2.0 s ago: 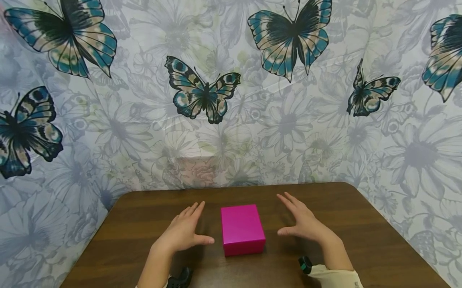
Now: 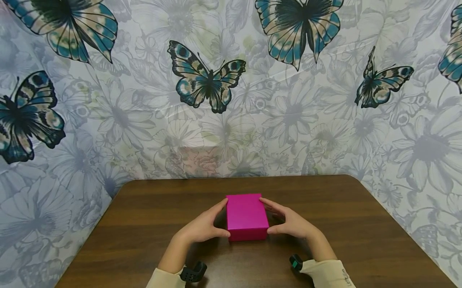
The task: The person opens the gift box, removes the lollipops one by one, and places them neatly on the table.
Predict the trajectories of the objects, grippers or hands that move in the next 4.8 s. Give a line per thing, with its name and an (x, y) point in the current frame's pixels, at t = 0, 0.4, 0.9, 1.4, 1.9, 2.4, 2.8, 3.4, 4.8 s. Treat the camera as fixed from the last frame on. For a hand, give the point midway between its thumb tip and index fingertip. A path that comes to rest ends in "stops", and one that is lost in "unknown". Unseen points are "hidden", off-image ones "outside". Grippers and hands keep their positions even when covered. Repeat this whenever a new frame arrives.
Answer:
pink gift box lid: (247, 213) (247, 212) (249, 210) (250, 208) (250, 202) (250, 197) (250, 197) (247, 192) (207, 196)
left hand: (229, 217) (230, 216) (231, 215) (233, 213) (233, 207) (230, 201) (229, 198) (224, 194) (187, 193)

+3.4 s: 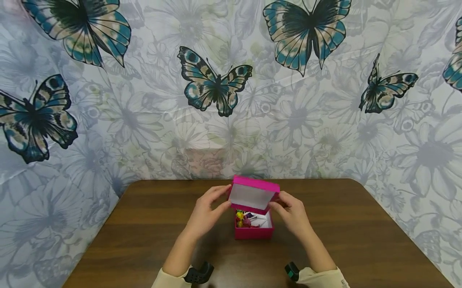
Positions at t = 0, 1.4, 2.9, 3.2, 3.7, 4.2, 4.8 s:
pink gift box lid: (253, 194) (213, 197) (197, 213) (199, 214) (199, 216) stops
left hand: (231, 196) (194, 194) (177, 210) (179, 211) (179, 214) stops
right hand: (268, 202) (229, 200) (208, 218) (209, 220) stops

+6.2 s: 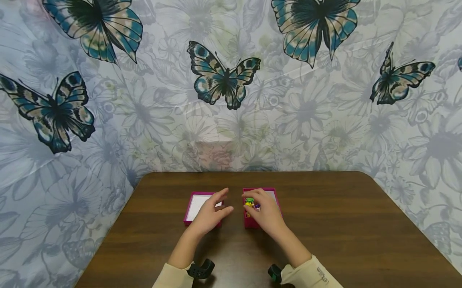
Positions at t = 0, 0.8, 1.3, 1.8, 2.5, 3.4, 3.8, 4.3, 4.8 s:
yellow lollipop: (248, 204) (248, 204) (248, 204) (248, 204) (247, 205) (250, 201) (251, 198) (255, 192) (265, 189)
left hand: (230, 199) (246, 210) (247, 214) stops
right hand: (242, 203) (251, 203) (247, 204) (246, 207) (246, 206) (249, 203) (250, 200) (255, 194) (263, 190)

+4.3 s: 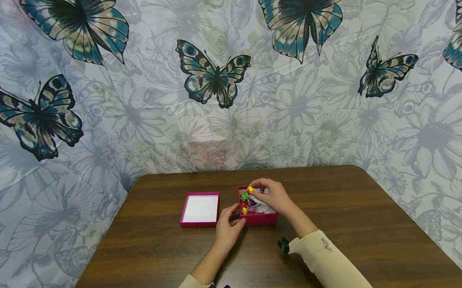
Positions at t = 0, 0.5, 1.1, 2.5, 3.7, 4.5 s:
yellow lollipop: (250, 190) (260, 186) (276, 182) (278, 190) stops
right hand: (251, 191) (258, 187) (275, 183) (280, 190) stops

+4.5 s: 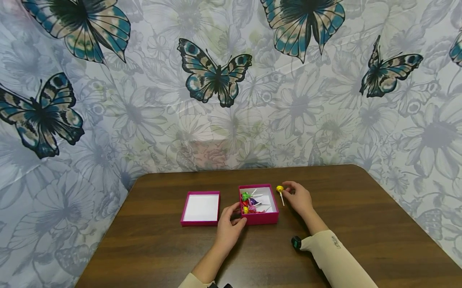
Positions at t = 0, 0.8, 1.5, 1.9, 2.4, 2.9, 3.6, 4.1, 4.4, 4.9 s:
right hand: (284, 188) (272, 184) (262, 187) (258, 188) (249, 189) (245, 191) (243, 195) stops

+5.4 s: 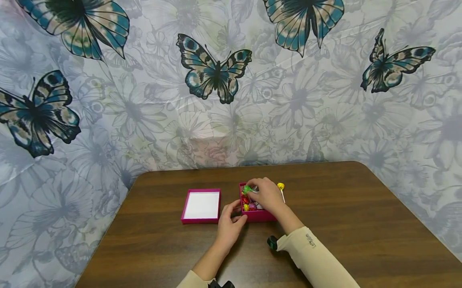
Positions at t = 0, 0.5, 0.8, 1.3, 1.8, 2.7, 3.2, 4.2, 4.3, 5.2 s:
green lollipop: (248, 189) (247, 183) (249, 181) (253, 175) (262, 173) (286, 176) (292, 181) (292, 185) stops
right hand: (246, 190) (246, 184) (247, 181) (252, 176) (262, 173) (287, 177) (294, 181) (295, 187) stops

